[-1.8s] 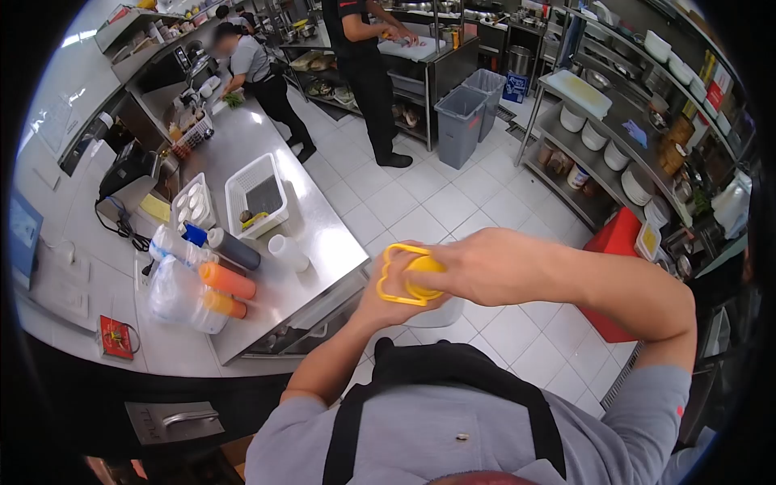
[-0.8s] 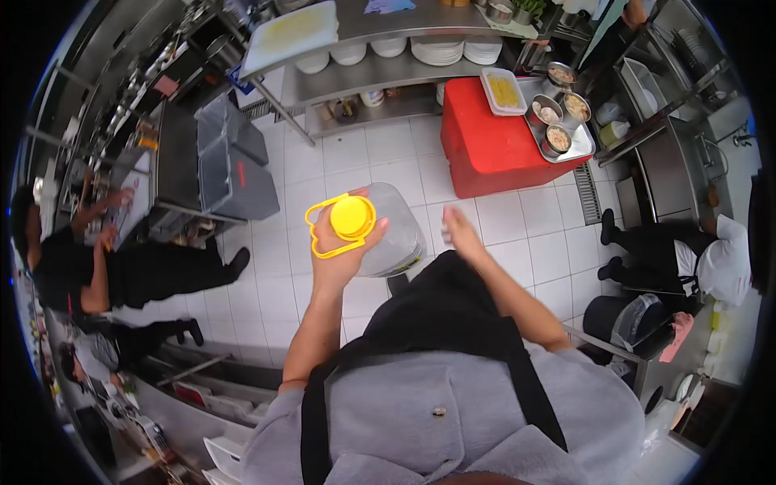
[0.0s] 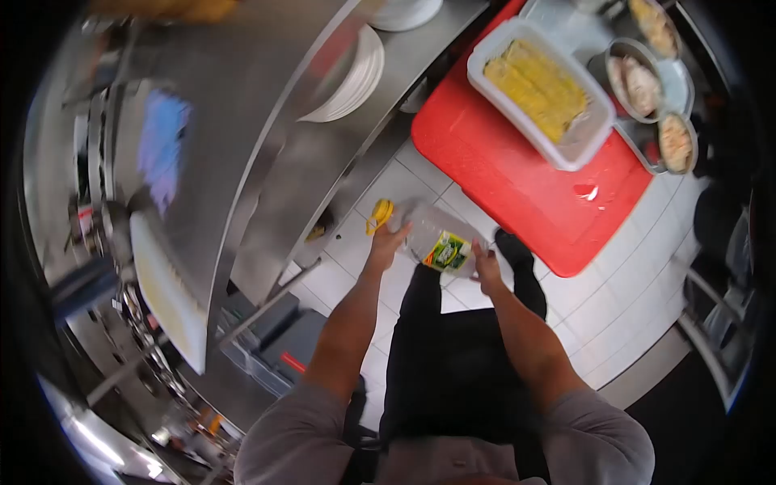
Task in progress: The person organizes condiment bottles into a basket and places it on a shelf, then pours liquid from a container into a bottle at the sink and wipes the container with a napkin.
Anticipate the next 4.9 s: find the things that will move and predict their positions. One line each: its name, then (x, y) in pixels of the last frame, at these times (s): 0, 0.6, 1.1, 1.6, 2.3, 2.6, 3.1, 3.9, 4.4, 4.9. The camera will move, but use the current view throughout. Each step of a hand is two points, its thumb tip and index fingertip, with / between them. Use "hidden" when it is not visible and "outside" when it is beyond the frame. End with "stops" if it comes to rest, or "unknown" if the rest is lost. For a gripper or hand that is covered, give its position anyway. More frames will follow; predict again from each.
clear plastic jug with yellow cap: (434, 240) (386, 138) hidden hidden hidden hidden hidden hidden hidden hidden
left hand: (411, 224)/(398, 211) (371, 164)/(354, 154) (419, 324)/(454, 313) (522, 416)/(525, 409) outside outside outside stops
right hand: (474, 240)/(484, 248) (375, 181)/(381, 172) (412, 328)/(422, 305) (447, 434)/(458, 414) outside outside outside outside outside outside

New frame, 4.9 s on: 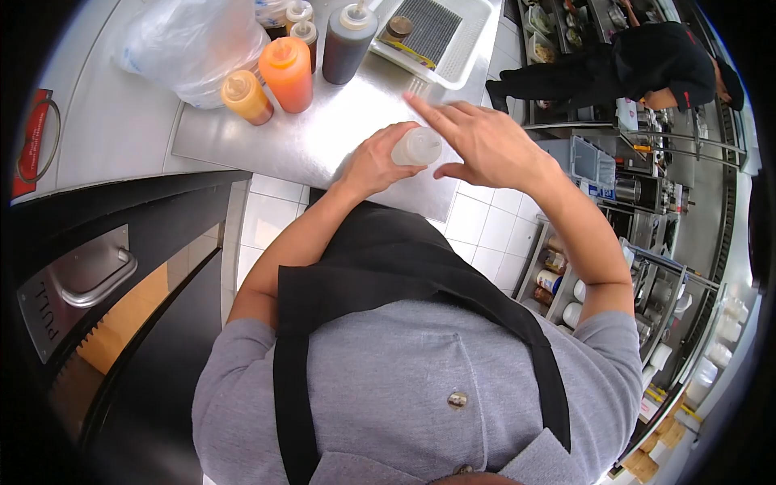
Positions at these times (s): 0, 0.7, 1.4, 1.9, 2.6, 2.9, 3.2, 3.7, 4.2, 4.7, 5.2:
clear squeeze bottle: (412, 149) (410, 152) (406, 151) (412, 149) (377, 134) (367, 125) (351, 123) (353, 127) (354, 128) (356, 129) (511, 139)
translucent nozzle cap: (423, 144) (423, 147) (419, 147) (422, 144) (384, 129) (374, 120) (355, 118) (358, 121) (356, 121) (359, 122) (516, 129)
white plastic basket: (433, 32) (433, 32) (433, 32) (433, 32) (435, 22) (450, 52) (454, 92) stops
large dark sauce squeeze bottle: (348, 44) (348, 44) (348, 44) (348, 44) (348, 44) (348, 44) (348, 44) (343, 47) (476, 41) (432, 77) (491, 81)
small brown spice jar: (398, 29) (398, 29) (398, 29) (398, 29) (398, 29) (421, 43) (476, 73) stops
yellow seasoning packet: (409, 52) (409, 52) (409, 52) (409, 52) (409, 52) (402, 64) (421, 74) stops
left hand: (421, 169)/(415, 125) (420, 171)/(413, 127) (421, 168)/(414, 127) (421, 170)/(419, 133) (395, 147)/(380, 112) (388, 139)/(364, 107) (371, 137)/(344, 107) (370, 143)/(344, 114) (370, 142)/(343, 117) (375, 145)/(347, 112) (509, 164)/(496, 115)
right hand: (434, 165)/(411, 85) (431, 171)/(399, 109) (427, 170)/(413, 134) (422, 169)/(417, 131) (475, 43)/(482, 58) (451, 95)/(443, 100) (439, 130)/(423, 144) (332, 49)/(361, 6) (484, 28)/(502, 0) (424, 81)/(454, 46) (475, 170)/(503, 113)

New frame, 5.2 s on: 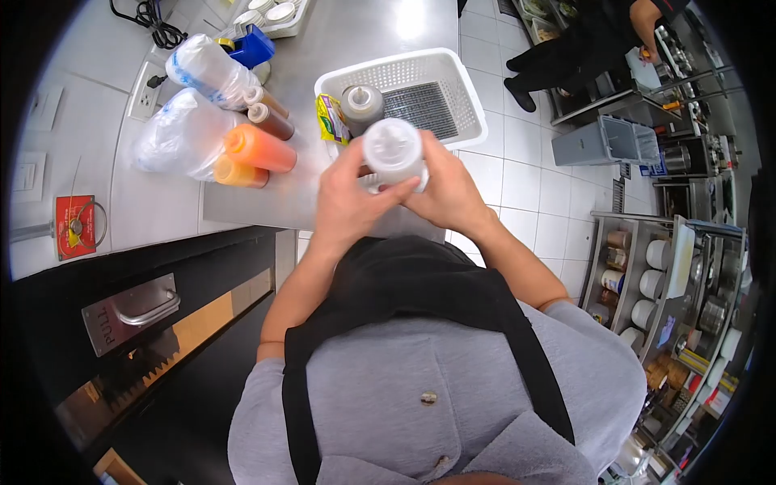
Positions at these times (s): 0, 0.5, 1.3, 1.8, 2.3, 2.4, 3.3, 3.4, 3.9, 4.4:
clear squeeze bottle: (393, 155) (413, 110) (395, 93) (368, 92) stops
translucent nozzle cap: (392, 144) (414, 98) (397, 82) (368, 84) stops
large dark sauce squeeze bottle: (361, 108) (368, 112) (365, 123) (360, 131) stops
yellow sauce squeeze bottle: (240, 172) (240, 172) (240, 172) (240, 172) (236, 171) (231, 175) (408, 83) (400, 86) (397, 88) (403, 82)
small amber sauce squeeze bottle: (267, 102) (267, 102) (267, 102) (267, 102) (267, 102) (267, 102) (267, 102) (267, 102) (269, 100) (270, 75)
left hand: (411, 179)/(385, 135) (380, 126)/(356, 79) (378, 136)/(359, 95) (315, 157)/(298, 118) (243, 171)/(218, 166) (238, 175)/(219, 169) (241, 181)/(208, 158) (244, 186)/(216, 162) (259, 88)/(253, 79) (263, 54)/(263, 44)
right hand: (389, 194)/(399, 129) (402, 132)/(407, 95) (387, 111)/(392, 81) (378, 110)/(380, 82) (243, 137)/(226, 104) (229, 166)/(211, 124) (401, 90)/(411, 63) (395, 94)/(405, 67) (398, 105)/(408, 71) (454, 53)/(464, 26)

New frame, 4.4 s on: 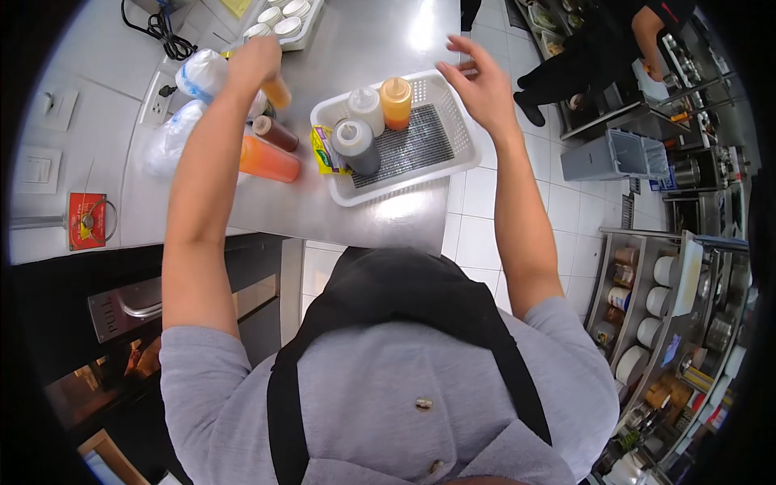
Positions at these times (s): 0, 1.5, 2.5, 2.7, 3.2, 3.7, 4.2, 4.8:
clear squeeze bottle: (366, 108) (366, 108) (366, 108) (366, 108) (366, 108) (366, 105) (467, 129) (664, 221)
translucent nozzle cap: (364, 101) (364, 101) (364, 101) (364, 101) (364, 101) (364, 100) (468, 125) (668, 220)
white plastic basket: (395, 137) (395, 137) (395, 137) (395, 137) (395, 137) (393, 139) (466, 170) (635, 245)
large dark sauce squeeze bottle: (356, 147) (356, 147) (356, 147) (356, 147) (356, 147) (364, 153) (447, 169) (656, 242)
large orange sauce squeeze bottle: (269, 160) (258, 162) (408, 132) (409, 135) (406, 132) (397, 137) (475, 170) (650, 247)
yellow sauce squeeze bottle: (395, 103) (395, 103) (395, 103) (395, 103) (395, 103) (398, 99) (492, 137) (666, 228)
small amber sauce squeeze bottle: (275, 89) hidden (427, 92) (427, 92) (427, 92) (422, 100) (506, 147) (660, 238)
small brown sauce squeeze bottle: (275, 133) (272, 131) (443, 127) (435, 132) (434, 131) (425, 134) (492, 178) (644, 259)
yellow seasoning packet: (326, 150) (326, 150) (326, 150) (326, 150) (326, 150) (322, 154) (395, 156) (638, 218)
left hand: (264, 69)/(266, 60) (270, 163)/(239, 154) (434, 151)/(402, 114) (433, 145)/(400, 118) (368, 184)/(350, 176) (334, 172)/(332, 158) (399, 178)/(395, 157) (609, 226)/(612, 215)
right hand: (440, 68)/(451, 41) (270, 129)/(246, 113) (455, 131)/(440, 109) (444, 137)/(433, 117) (471, 121)/(478, 107) (468, 145)/(470, 125) (529, 209)/(535, 190) (657, 286)/(663, 272)

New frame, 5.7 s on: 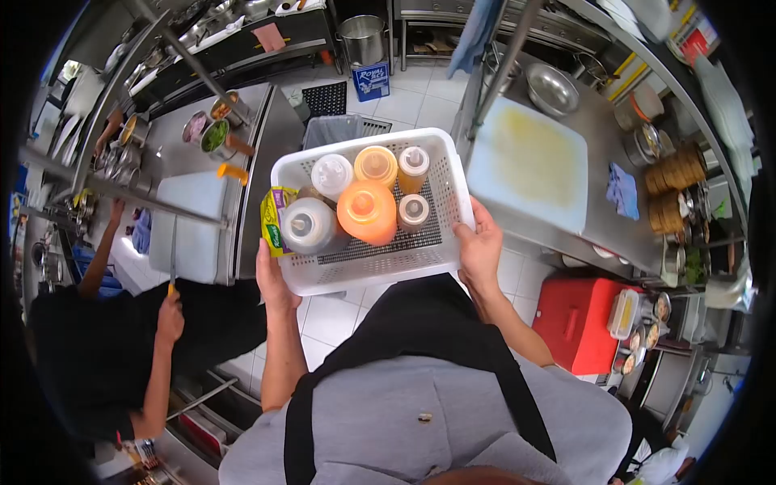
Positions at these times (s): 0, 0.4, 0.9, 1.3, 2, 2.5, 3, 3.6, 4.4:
clear squeeze bottle: (332, 176) (347, 61) (386, 5) outside (549, 55) (586, 100) (597, 118) (561, 117) (561, 117)
translucent nozzle cap: (331, 173) (348, 54) outside outside (552, 49) (589, 94) (603, 114) (566, 113) (566, 113)
white plastic basket: (370, 212) (377, 66) (407, 7) outside (533, 21) (577, 56) (601, 77) (587, 96) (603, 57)
large dark sauce squeeze bottle: (313, 227) (326, 75) (371, 3) outside (532, 27) (576, 66) (591, 81) (565, 85) (589, 59)
large orange sauce squeeze bottle: (367, 212) (371, 74) (398, 10) outside (533, 38) (572, 77) (593, 94) (583, 105) (593, 92)
yellow sauce squeeze bottle: (376, 166) (380, 54) (410, 6) outside (552, 51) (588, 96) (606, 113) (586, 114) (586, 114)
small amber sauce squeeze bottle: (412, 169) (409, 51) (430, 7) outside (549, 43) (584, 85) (614, 105) (607, 106) (607, 106)
small brown sauce squeeze bottle: (412, 212) (405, 82) (418, 21) (458, 5) (530, 45) (565, 84) (596, 103) (597, 118) hidden
small brown spice jar: (309, 195) hidden hidden hidden (541, 54) (565, 78) (588, 105) (549, 101) (549, 101)
yellow seasoning packet: (276, 221) (301, 72) outside outside (534, 25) (576, 66) (586, 80) (546, 84) (546, 84)
left hand: (259, 241)/(281, 223) (283, 72)/(303, 70) outside/(360, 0) outside (533, 1)/(537, 9) (585, 39)/(585, 49) (606, 57)/(600, 67) (587, 32)/(581, 34) (604, 69)/(606, 78)
right hand: (453, 225)/(458, 194) (438, 81)/(443, 68) (443, 21)/(450, 16) (473, 7)/(482, 6) (525, 32)/(535, 39) (568, 66)/(572, 74) (578, 79)/(572, 89) (554, 70)/(550, 72) (592, 56)/(592, 61)

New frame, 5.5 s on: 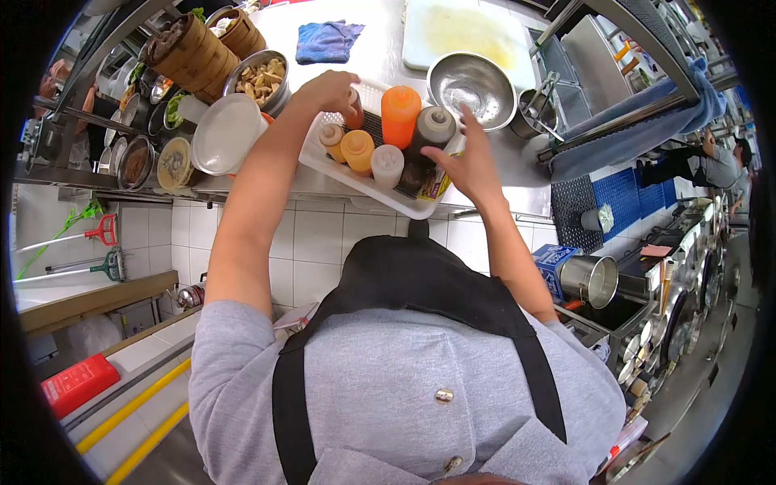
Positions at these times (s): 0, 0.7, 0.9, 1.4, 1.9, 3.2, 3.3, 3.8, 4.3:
clear squeeze bottle: (387, 166) (402, 172) (408, 176) (404, 179) (404, 179) (443, 200) (445, 195) (430, 191) (430, 191)
translucent nozzle cap: (387, 160) (405, 165) (411, 169) (407, 173) (407, 173) (450, 188) (451, 183) (433, 184) (433, 184)
white plastic basket: (383, 148) (388, 155) (391, 159) (393, 158) (395, 159) (424, 180) (427, 178) (414, 166) (414, 166)
large dark sauce squeeze bottle: (430, 135) (439, 138) (443, 141) (443, 141) (443, 141) (483, 158) (483, 156) (462, 151) (462, 151)
large orange sauce squeeze bottle: (400, 116) (405, 123) (409, 126) (408, 127) (408, 127) (441, 142) (444, 141) (428, 139) (428, 139)
yellow sauce squeeze bottle: (359, 152) (371, 162) (376, 167) (373, 170) (373, 170) (407, 195) (410, 189) (398, 184) (398, 184)
small amber sauce squeeze bottle: (333, 142) (343, 156) (347, 161) (348, 160) (346, 164) (372, 190) (376, 184) (369, 180) (369, 180)
small brown sauce squeeze bottle: (352, 109) (353, 118) (355, 122) (354, 123) (354, 123) (378, 141) (383, 139) (372, 138) (372, 138)
small brown spice jar: (413, 178) (426, 180) (433, 182) (430, 187) (427, 188) (464, 216) (466, 212) (455, 200) (455, 200)
yellow seasoning packet: (436, 182) (454, 176) (459, 178) (466, 168) (466, 168) (499, 198) (500, 192) (484, 180) (484, 180)
left hand: (348, 113)/(354, 82) (317, 127)/(323, 124) (320, 136)/(323, 135) (317, 141)/(318, 140) (346, 180)/(340, 133) (336, 165)/(337, 178) (340, 164)/(341, 175) stops
right hand: (434, 145)/(461, 110) (457, 188)/(448, 193) (464, 187)/(454, 194) (423, 196)/(431, 170) (425, 207)/(431, 185) (510, 192)/(494, 197) (509, 193)/(495, 199) (498, 176)/(501, 182) unknown

